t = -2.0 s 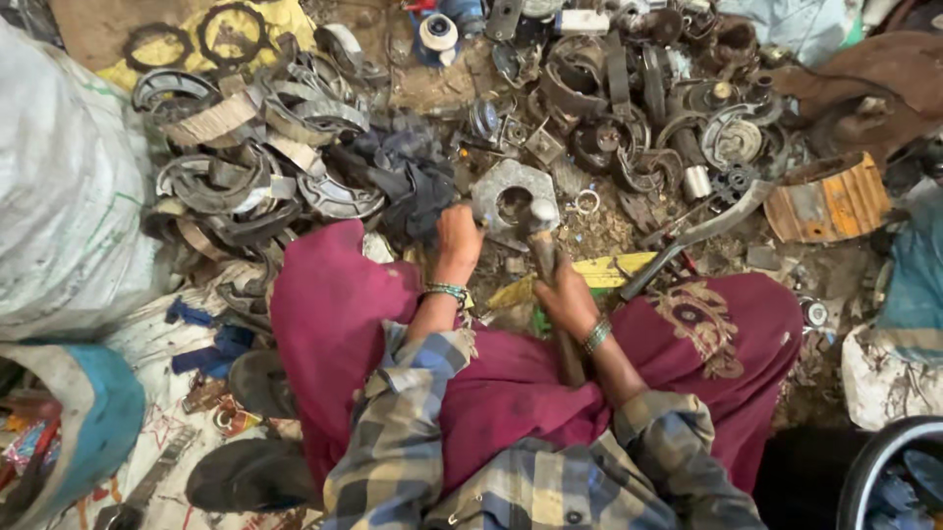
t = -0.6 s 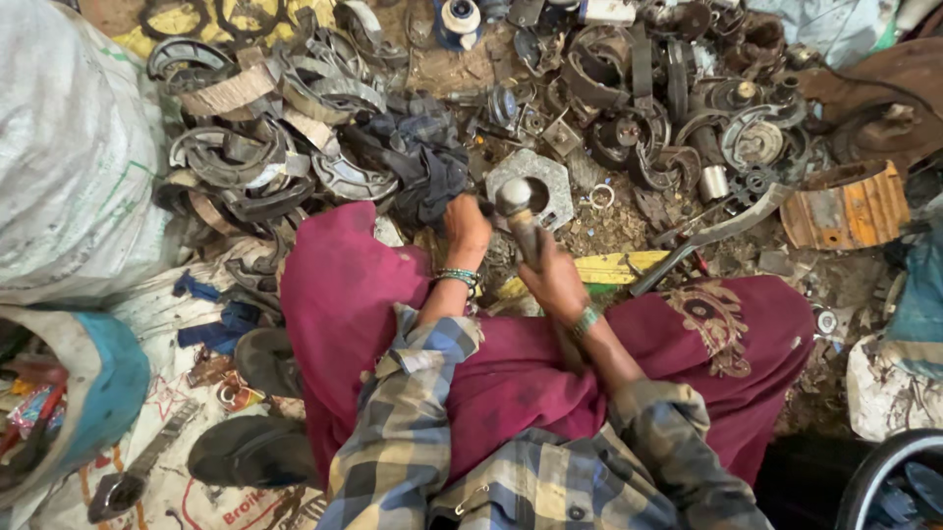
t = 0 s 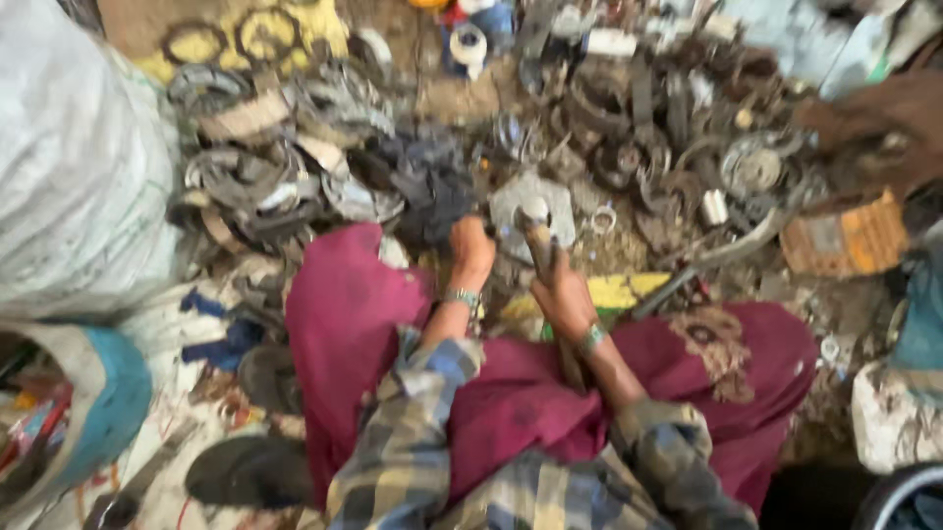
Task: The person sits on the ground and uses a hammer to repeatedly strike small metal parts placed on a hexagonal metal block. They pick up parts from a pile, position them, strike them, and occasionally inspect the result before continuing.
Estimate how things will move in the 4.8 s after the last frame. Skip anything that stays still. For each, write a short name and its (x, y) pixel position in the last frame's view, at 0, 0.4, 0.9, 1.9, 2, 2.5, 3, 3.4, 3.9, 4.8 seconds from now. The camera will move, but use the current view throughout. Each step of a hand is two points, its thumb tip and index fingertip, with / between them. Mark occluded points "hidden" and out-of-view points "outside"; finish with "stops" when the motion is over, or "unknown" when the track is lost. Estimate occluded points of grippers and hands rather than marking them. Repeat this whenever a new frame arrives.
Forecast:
hammer with wooden handle: (550, 283) (545, 267) (556, 262) (574, 298) (574, 298) (573, 298) (575, 296) (566, 289) (559, 258) (568, 268)
small dark metal part with brass tip: (491, 228) (489, 228) (487, 227) (503, 202) (503, 203) (501, 210) (487, 227) (480, 222) (411, 184) (446, 191)
left hand: (489, 225)/(486, 217) (507, 235)/(493, 228) (506, 235)/(493, 226) (509, 212)/(515, 190) (510, 219)/(514, 193) (508, 208)/(514, 195) (502, 225)/(494, 219) (493, 227)/(491, 212) (427, 166)/(409, 158) (464, 184)/(461, 172)
right hand: (529, 272)/(556, 232) (532, 283)/(559, 245) (536, 278)/(564, 239) (564, 292)/(567, 269) (563, 293)/(567, 268) (565, 294)/(571, 268) (561, 291)/(565, 272) (553, 292)/(569, 261) (539, 277)/(567, 239) (546, 264)/(566, 247)

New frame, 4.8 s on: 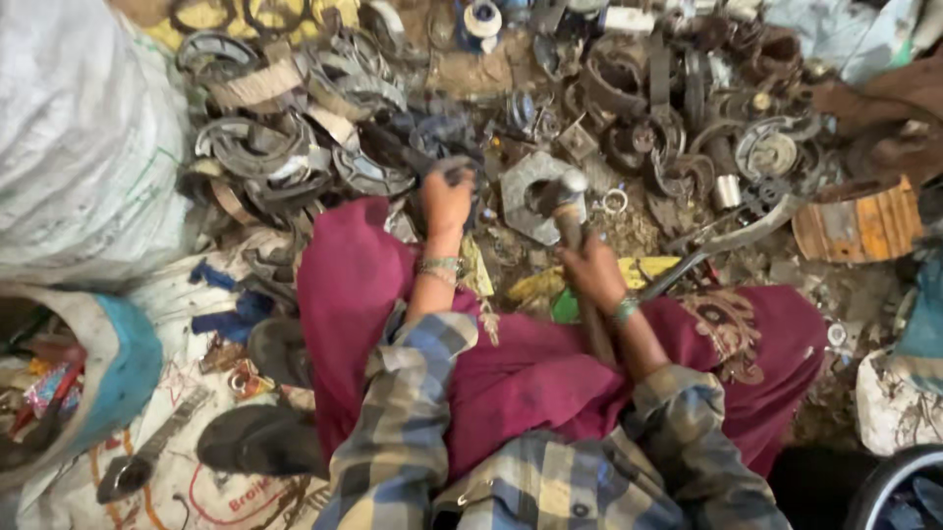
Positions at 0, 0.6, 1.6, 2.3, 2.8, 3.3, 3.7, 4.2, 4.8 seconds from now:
hammer with wooden handle: (576, 250) (604, 269) (600, 241) (590, 224) (593, 265) (601, 289) (599, 281) stops
small dark metal part with brass tip: (455, 169) (482, 203) (464, 170) (467, 165) (501, 203) (514, 207) (493, 198) (494, 197) (498, 188)
left hand: (473, 163)/(470, 151) (493, 207)/(482, 204) (475, 178)/(469, 161) (485, 167)/(476, 152) (514, 211)/(507, 198) (539, 211)/(528, 200) (499, 177)/(504, 179) (506, 185)/(509, 188) (524, 188)/(517, 182)
right hand: (553, 246)/(574, 229) (580, 264)/(584, 257) (578, 273)/(612, 235) (573, 254)/(607, 220) (578, 257)/(585, 247) (594, 270)/(616, 273) (723, 193)/(720, 183) (682, 189)/(694, 183) (683, 189)/(677, 182)

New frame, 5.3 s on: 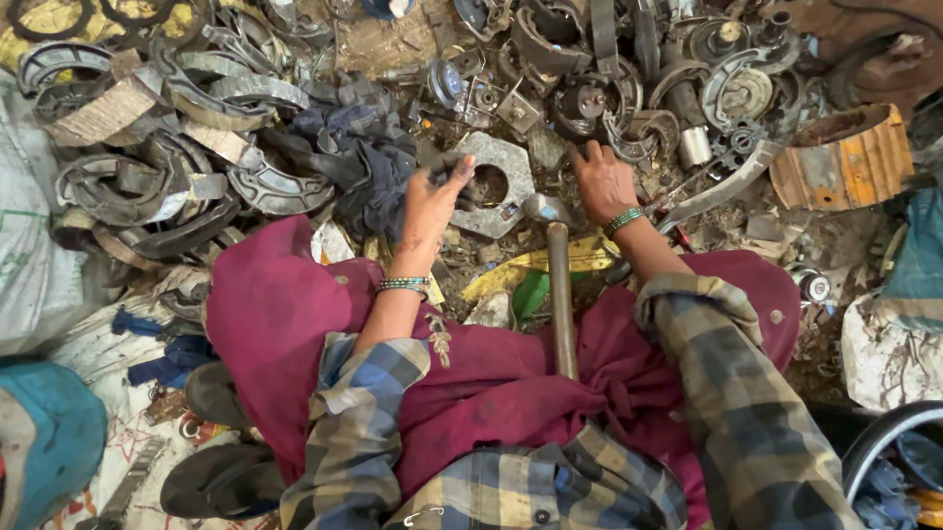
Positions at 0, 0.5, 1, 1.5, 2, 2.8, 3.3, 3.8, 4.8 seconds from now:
small dark metal part with brass tip: (446, 171) (438, 169) (446, 165) (345, 99) outside hidden hidden hidden hidden
round metal part with blue plastic cap: (446, 84) (446, 84) (446, 84) (446, 84) (446, 84) (446, 84) (436, 89) (456, 73) (529, 200)
left hand: (469, 163)/(470, 165) (461, 152)/(465, 159) (479, 148)/(468, 141) (363, 79)/(346, 62) (18, 334)/outside (458, 108)/(439, 51) (447, 105)/(430, 65) (420, 57)/(440, 61) (492, 179)/(497, 192)
right hand: (584, 171)/(566, 138) (585, 156)/(599, 149) (918, 350)/(929, 341) unknown

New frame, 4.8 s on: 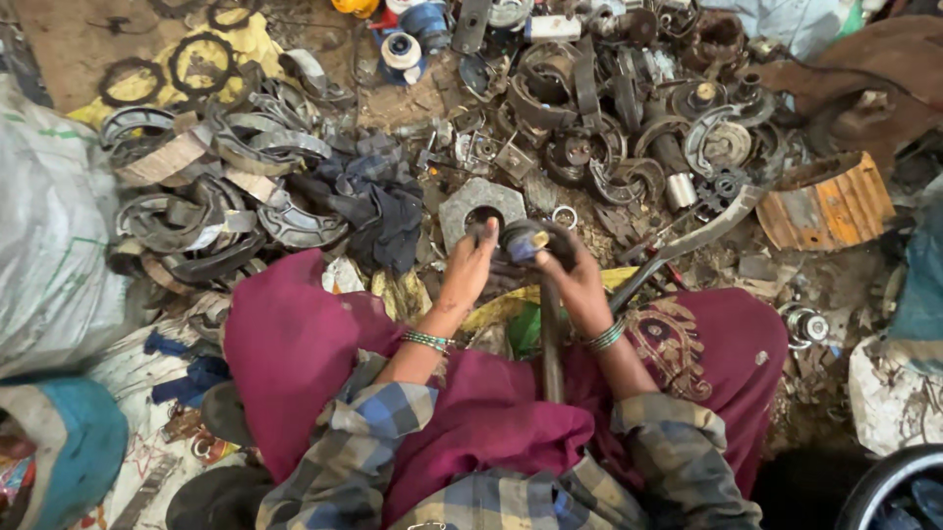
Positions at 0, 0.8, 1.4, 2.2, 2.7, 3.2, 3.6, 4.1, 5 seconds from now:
hammer with wooden handle: (551, 318) (551, 318) (551, 318) (557, 305) (527, 282) (515, 284) (505, 282) (507, 292) (548, 294)
round metal part with blue plastic cap: (525, 241) (526, 245) (464, 259) (463, 253) (469, 253) (472, 252) (473, 247) (475, 257) (469, 251)
left hand: (494, 224)/(500, 236) (536, 272)/(527, 218) (485, 269)/(454, 250) (482, 263)/(451, 252) (485, 267)/(456, 263) (489, 264)/(461, 256) (478, 260)/(460, 248) (472, 256)/(458, 242) (481, 267)/(453, 246)
right hand: (539, 254)/(545, 225) (558, 247)/(544, 241) (571, 280)/(587, 258) (561, 274)/(549, 283) (538, 299)/(564, 240) (534, 300)/(559, 239) (519, 295)/(533, 235) (520, 302)/(530, 241) (554, 315)/(586, 256)

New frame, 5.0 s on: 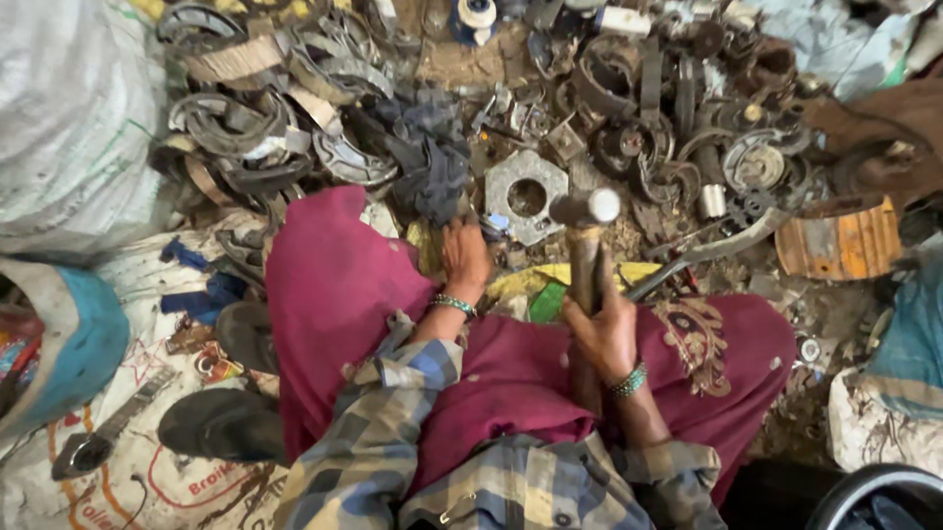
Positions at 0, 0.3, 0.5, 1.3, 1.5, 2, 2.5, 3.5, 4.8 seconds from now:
hammer with wooden handle: (585, 272) (541, 277) (575, 276) (600, 302) (585, 298) stops
round metal part with blue plastic cap: (492, 227) (489, 228) (493, 226) (482, 233) (484, 231) (530, 220) (547, 236) (552, 240) (530, 211)
left hand: (498, 245)/(475, 220) (490, 243)/(474, 226) (496, 244)/(475, 227) (496, 250)/(472, 220) (499, 245)/(476, 217) (521, 229)/(525, 199) (551, 262)/(549, 207) (558, 270)/(560, 211) (548, 238)/(531, 196)
right hand: (569, 301)/(611, 250) (534, 301)/(557, 247) (561, 295)/(593, 252) (597, 295)/(592, 291) (580, 290)/(629, 262) (554, 236)/(549, 216) (551, 255)/(558, 228) (555, 262)/(568, 230) (589, 251)/(587, 237)

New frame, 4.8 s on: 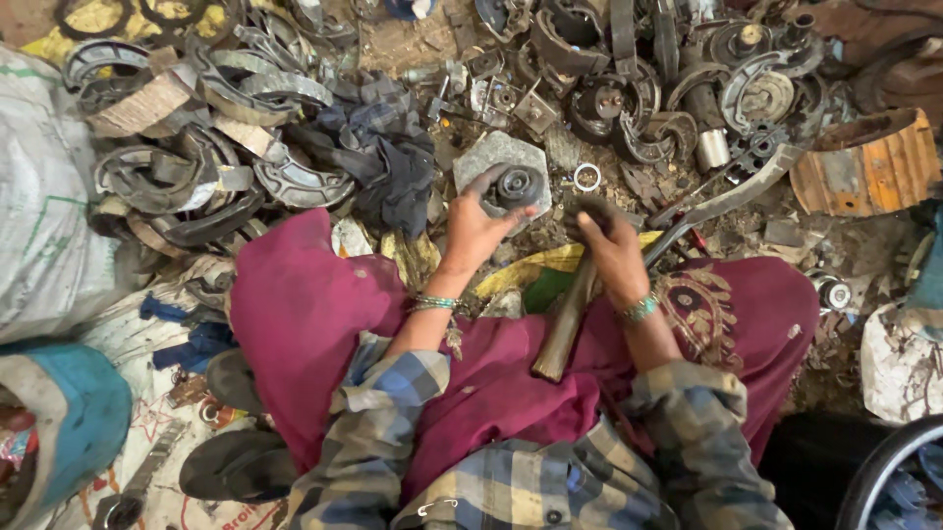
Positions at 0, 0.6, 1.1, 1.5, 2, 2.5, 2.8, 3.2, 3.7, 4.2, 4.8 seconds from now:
hammer with wooden handle: (578, 290) (593, 282) (583, 268) (598, 268) (606, 256) (599, 259) (577, 259) (643, 250) (645, 247) (588, 265) (584, 269)
round metal part with blue plastic cap: (513, 187) (526, 204) (531, 206) (528, 199) (522, 202) (522, 207) (522, 207) (525, 208) (519, 207) (504, 204) (528, 205)
left hand: (536, 213)/(511, 170) (534, 231)/(523, 180) (542, 226)/(523, 181) (542, 224)/(518, 178) (536, 224)/(516, 175) (533, 231)/(514, 171) (529, 230)/(512, 176) (534, 235)/(516, 179) (533, 233)/(512, 174) (509, 228)/(495, 173) (526, 232)/(513, 179)
right hand: (584, 218)/(581, 201) (595, 246)/(584, 249) (572, 277)/(611, 230) (586, 272)/(633, 231) (595, 264)/(640, 222) (584, 265)/(623, 222) (561, 271)/(595, 225) (613, 268)/(658, 231) (613, 262)/(658, 224) (574, 267)/(587, 249) (570, 265)/(581, 248)

